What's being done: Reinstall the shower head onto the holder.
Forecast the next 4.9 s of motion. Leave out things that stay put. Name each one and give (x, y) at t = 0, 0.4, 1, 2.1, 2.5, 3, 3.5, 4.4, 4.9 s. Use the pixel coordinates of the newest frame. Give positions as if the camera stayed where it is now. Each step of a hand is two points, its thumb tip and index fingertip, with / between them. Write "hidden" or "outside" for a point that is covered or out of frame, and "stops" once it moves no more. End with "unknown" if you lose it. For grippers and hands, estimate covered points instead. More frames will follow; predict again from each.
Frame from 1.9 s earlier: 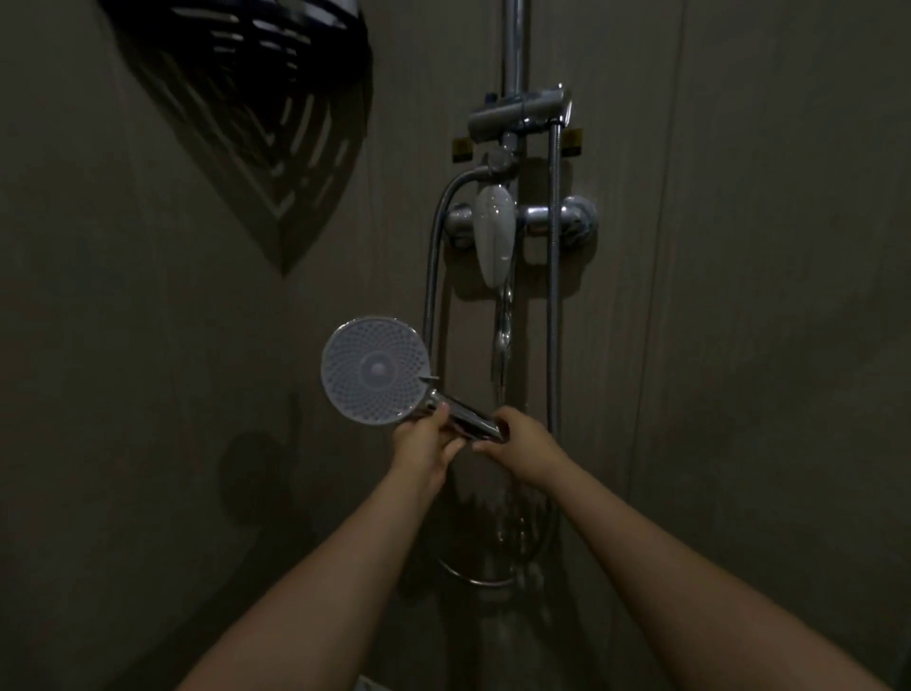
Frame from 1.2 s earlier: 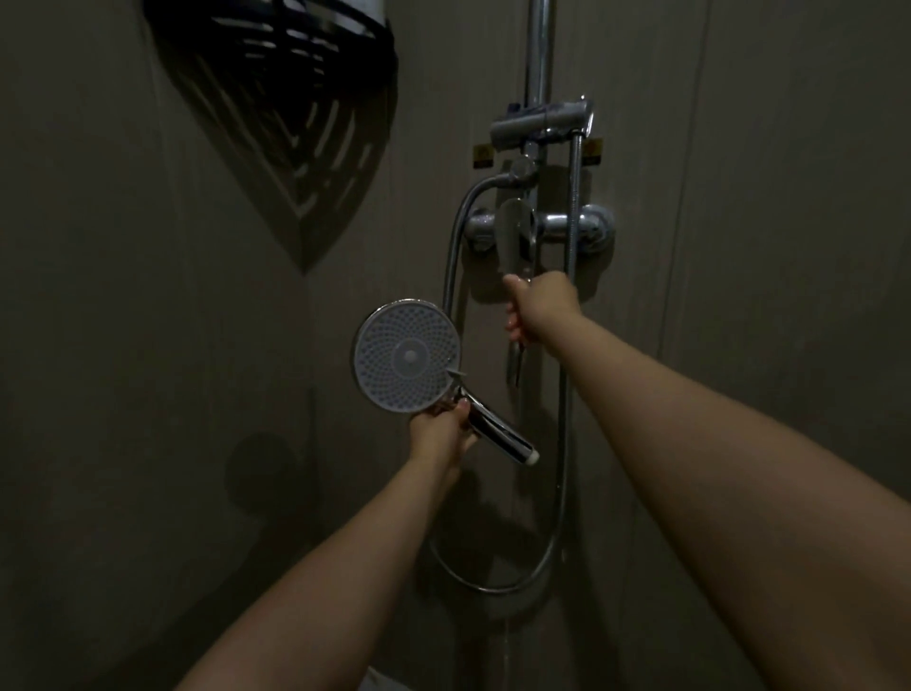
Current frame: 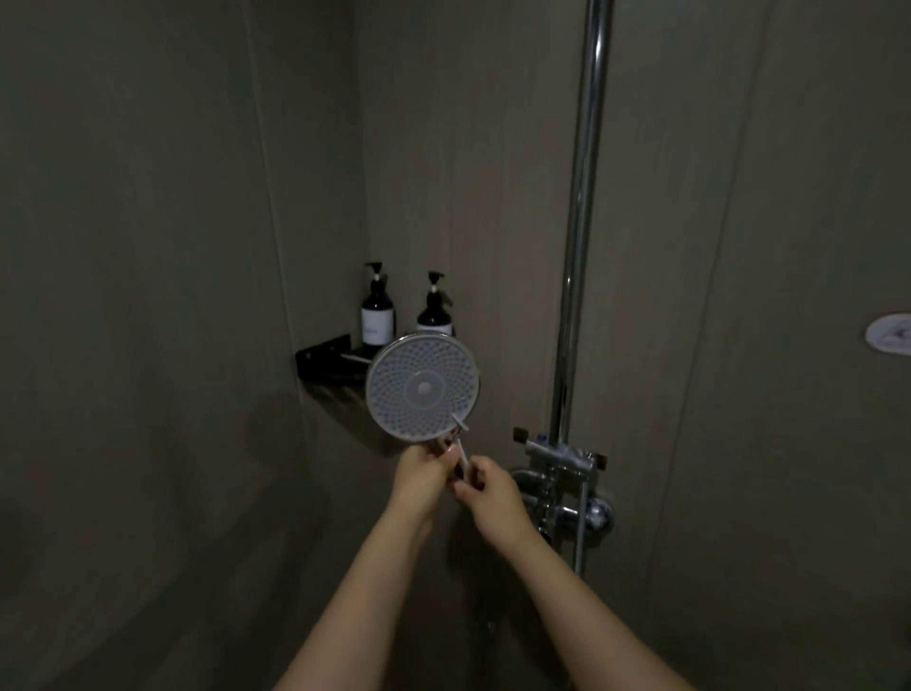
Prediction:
round chrome shower head: (428, 402) (415, 361) (434, 387) (492, 391) (478, 390) (414, 363) (355, 377) (350, 389) (356, 395)
flexible metal shower hose: (579, 556) (579, 556) (579, 556) (620, 586) (642, 571) (621, 520) (589, 513) (580, 524) (592, 528)
left hand: (453, 455)/(457, 444) (439, 418)/(449, 418) (453, 423)/(454, 419) (509, 428)/(510, 420) (495, 428)/(498, 423) (444, 396)/(451, 394) (402, 392)/(408, 387) (403, 398)/(407, 394) (409, 403)/(413, 397)
right hand: (453, 486)/(448, 477) (429, 439)/(423, 426) (518, 449)/(523, 459) (570, 472)/(586, 458) (588, 444)/(587, 445) (520, 416)/(506, 407) (487, 453)/(485, 460) (486, 443)/(484, 468) (495, 448)/(495, 460)

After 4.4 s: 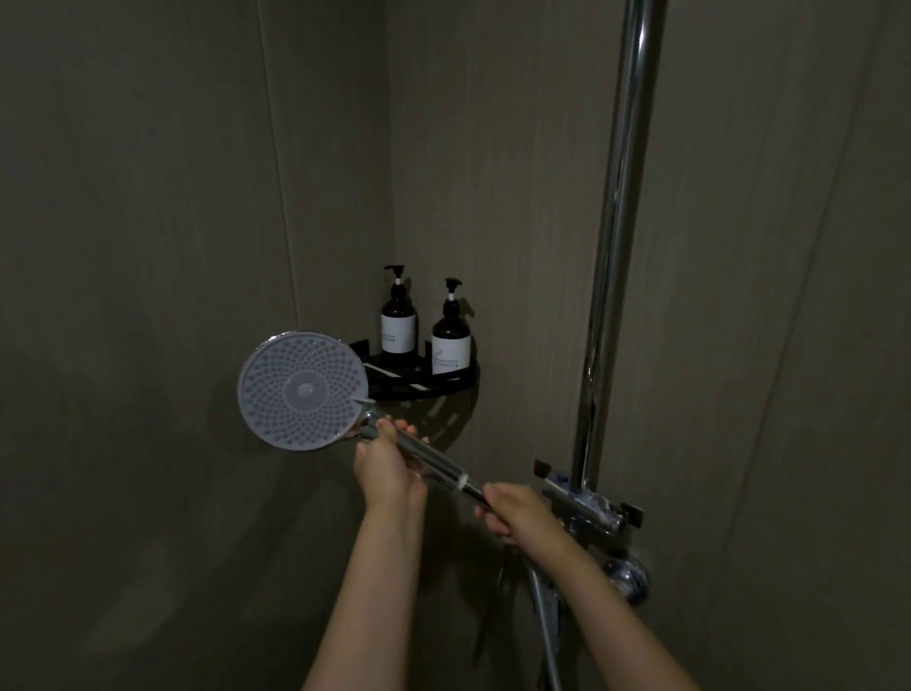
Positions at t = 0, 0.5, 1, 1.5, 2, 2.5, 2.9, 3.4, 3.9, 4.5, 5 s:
round chrome shower head: (327, 405) (333, 412) (327, 417) (323, 422) (324, 424) (325, 425) (326, 425) (326, 427) (330, 429) stops
flexible metal shower hose: (548, 641) (561, 652) (572, 652) (550, 652) (557, 660) (557, 661) (548, 662) (558, 655) (554, 655) (559, 652) (559, 645)
left hand: (389, 420)/(392, 416) (396, 426)/(399, 421) (390, 428)/(392, 425) (385, 431)/(389, 428) (387, 433)/(389, 430) (390, 434)/(391, 430) (390, 437)/(391, 430) (388, 437)/(391, 431) (393, 438)/(395, 434) stops

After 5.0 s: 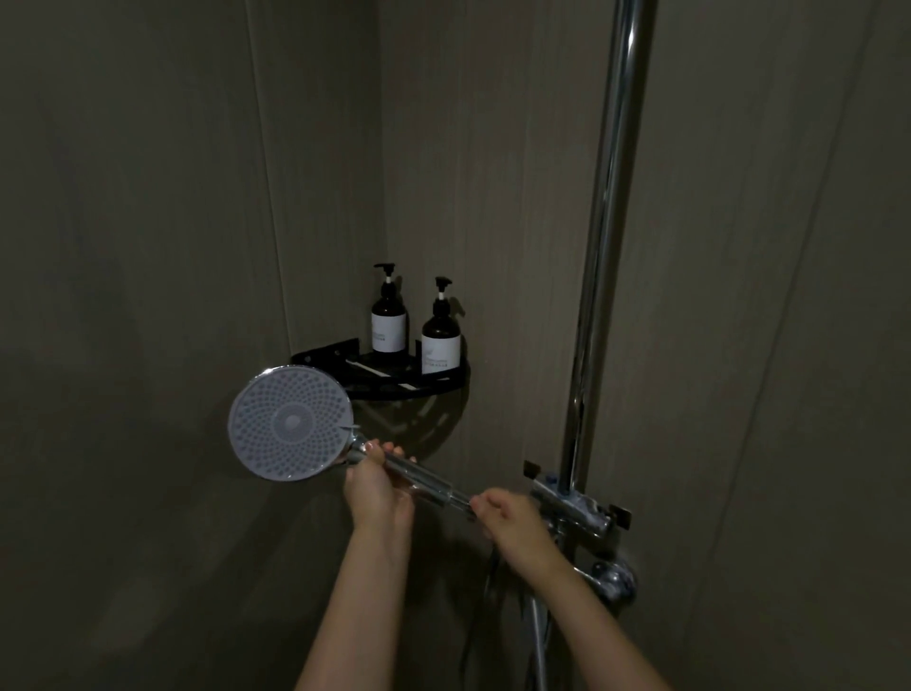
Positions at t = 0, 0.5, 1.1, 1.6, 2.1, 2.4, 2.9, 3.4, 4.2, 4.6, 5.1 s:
round chrome shower head: (316, 435) (319, 436) (342, 431) (351, 431) (340, 435) (364, 421) (379, 416) (393, 426) (430, 436) (437, 438) (434, 432)
flexible metal shower hose: (539, 653) (537, 656) (546, 670) (547, 676) (552, 684) (525, 689) outside outside outside outside outside
left hand: (383, 445)/(382, 439) (385, 447)/(384, 440) (401, 453)/(400, 449) (409, 452)/(411, 451) (401, 443)/(402, 458) (420, 440)/(419, 458) (424, 447)/(421, 462) (443, 457)/(434, 483) (479, 479)/(460, 500) (485, 480)/(467, 497) (487, 469)/(469, 490)
right hand: (467, 499)/(464, 518) (455, 512)/(452, 517) (447, 554)/(455, 549) (459, 555)/(459, 548) (459, 526)/(462, 523) (459, 550)/(456, 550) (439, 571)/(441, 572) (434, 589)/(436, 574) (546, 551)/(537, 547) (541, 546)/(543, 546) (552, 544)/(551, 555)

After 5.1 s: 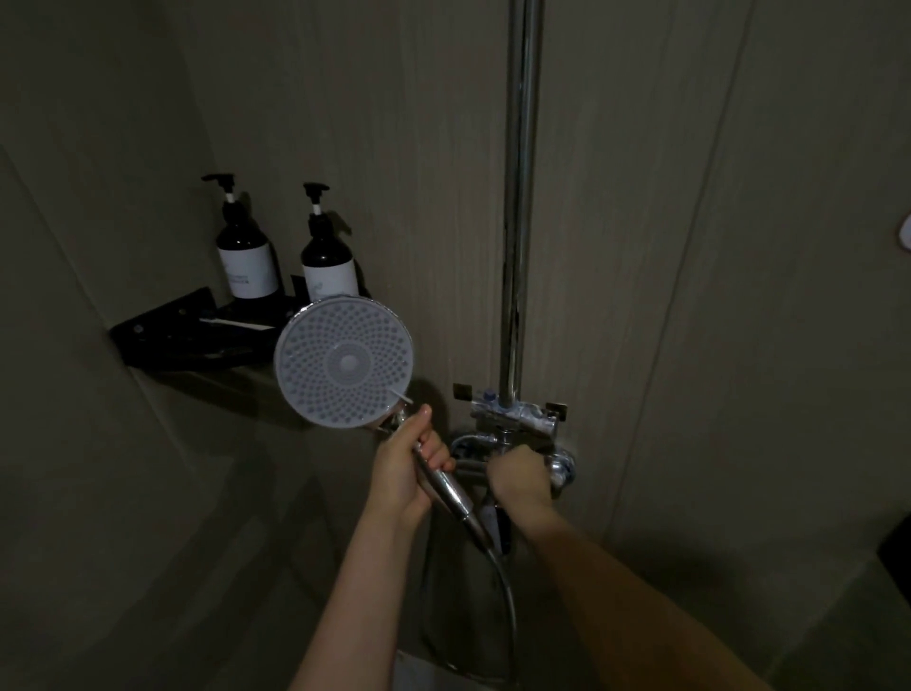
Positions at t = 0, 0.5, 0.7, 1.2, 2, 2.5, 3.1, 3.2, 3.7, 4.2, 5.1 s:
round chrome shower head: (362, 382) (370, 383) (378, 381) (375, 381) (307, 420) (305, 458) (322, 456) (327, 454) (334, 448) (349, 447) (389, 424)
flexible metal shower hose: (511, 655) (505, 651) (511, 633) (523, 636) (484, 675) (467, 678) (484, 673) (486, 664) (472, 659) stops
left hand: (434, 407)/(422, 437) (437, 413)/(426, 436) (443, 411)/(431, 436) (440, 406)/(431, 431) (348, 456)/(349, 465) (336, 501)/(329, 509) (353, 503)/(343, 500) (359, 501)/(353, 501) (361, 498)/(351, 495) (372, 494)/(367, 487) (407, 466)/(402, 465)
right hand: (503, 457)/(502, 467) (496, 446)/(498, 479) (497, 456)/(503, 450) (503, 444)/(480, 449) (528, 485)/(520, 494) (494, 537)/(497, 545) stops

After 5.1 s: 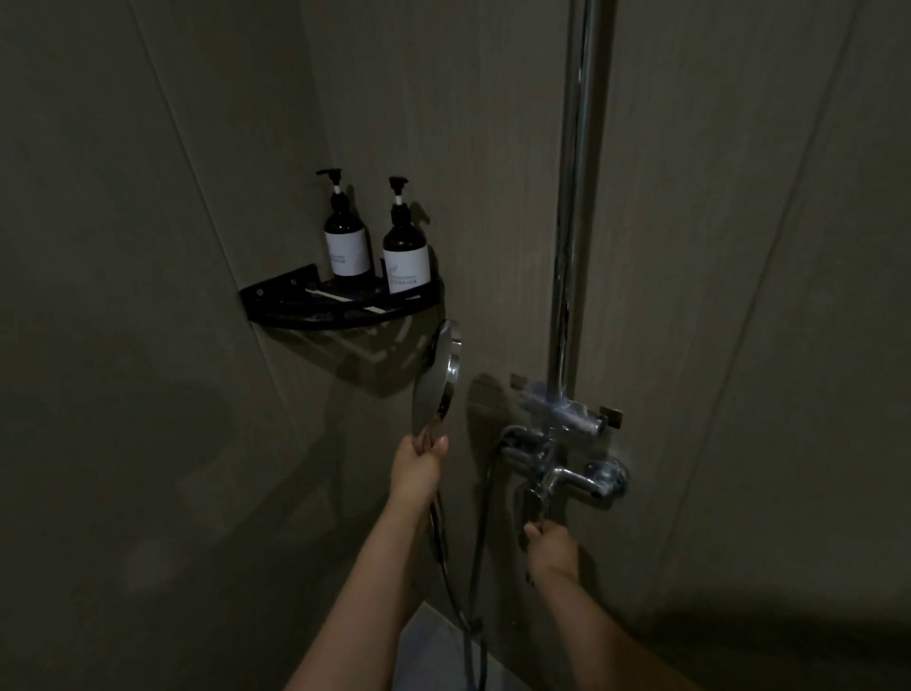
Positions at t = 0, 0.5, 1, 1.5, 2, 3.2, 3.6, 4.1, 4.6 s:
round chrome shower head: (434, 399) (433, 400) (431, 398) (451, 409) (439, 413) (317, 439) (339, 430) (341, 421) (372, 395)
flexible metal shower hose: (474, 631) (480, 622) (476, 627) (462, 637) (464, 639) (414, 654) (423, 651) (437, 638) (437, 610)
left hand: (443, 439)/(440, 438) (441, 441)/(434, 439) (438, 441)/(430, 440) (447, 455)/(437, 462) (437, 459)/(426, 466) (333, 485)/(324, 488) (352, 477)/(345, 478) (358, 469)/(351, 474) (383, 447)/(380, 439)
right hand: (532, 528)/(531, 532) (530, 528)/(531, 536) (533, 530)/(531, 534) (532, 530)/(530, 534) (530, 533)/(528, 537) (409, 410)/(389, 414) (414, 395)/(400, 398) (487, 539)/(487, 549) (498, 522)/(504, 529)

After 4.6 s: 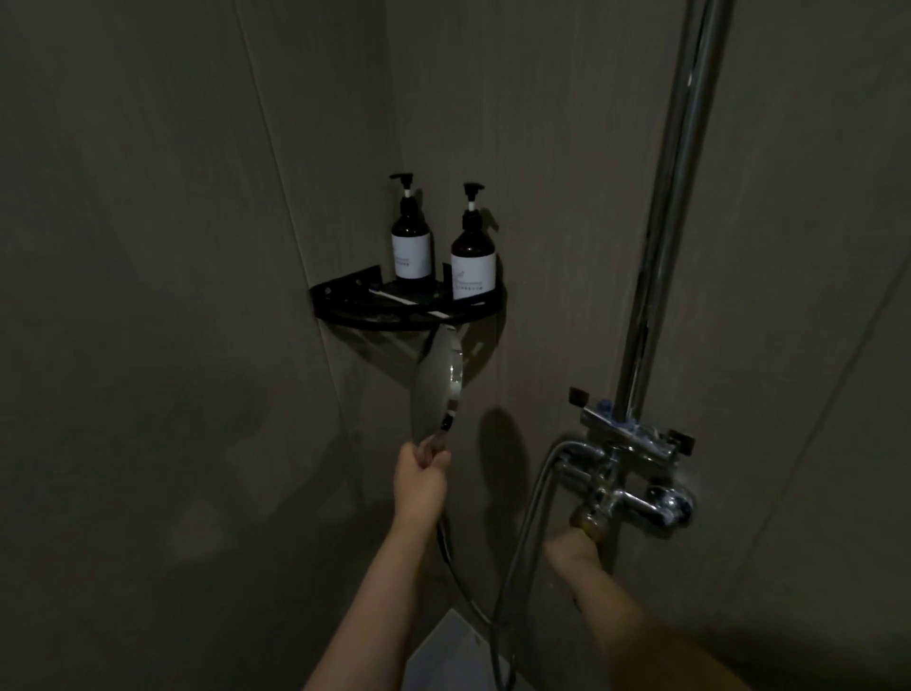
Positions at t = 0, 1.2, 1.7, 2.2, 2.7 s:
round chrome shower head: (436, 400) (818, 319) (806, 285) (747, 277) (734, 303)
flexible metal shower hose: (494, 627) (605, 545) (613, 505) (614, 495) (618, 503)
left hand: (444, 453)/(441, 445) (602, 438)/(605, 411) stops
right hand: (550, 541)/(555, 548) (697, 391)/(710, 401) (693, 359)/(702, 371) (664, 359)/(681, 370) (660, 387)/(666, 397)

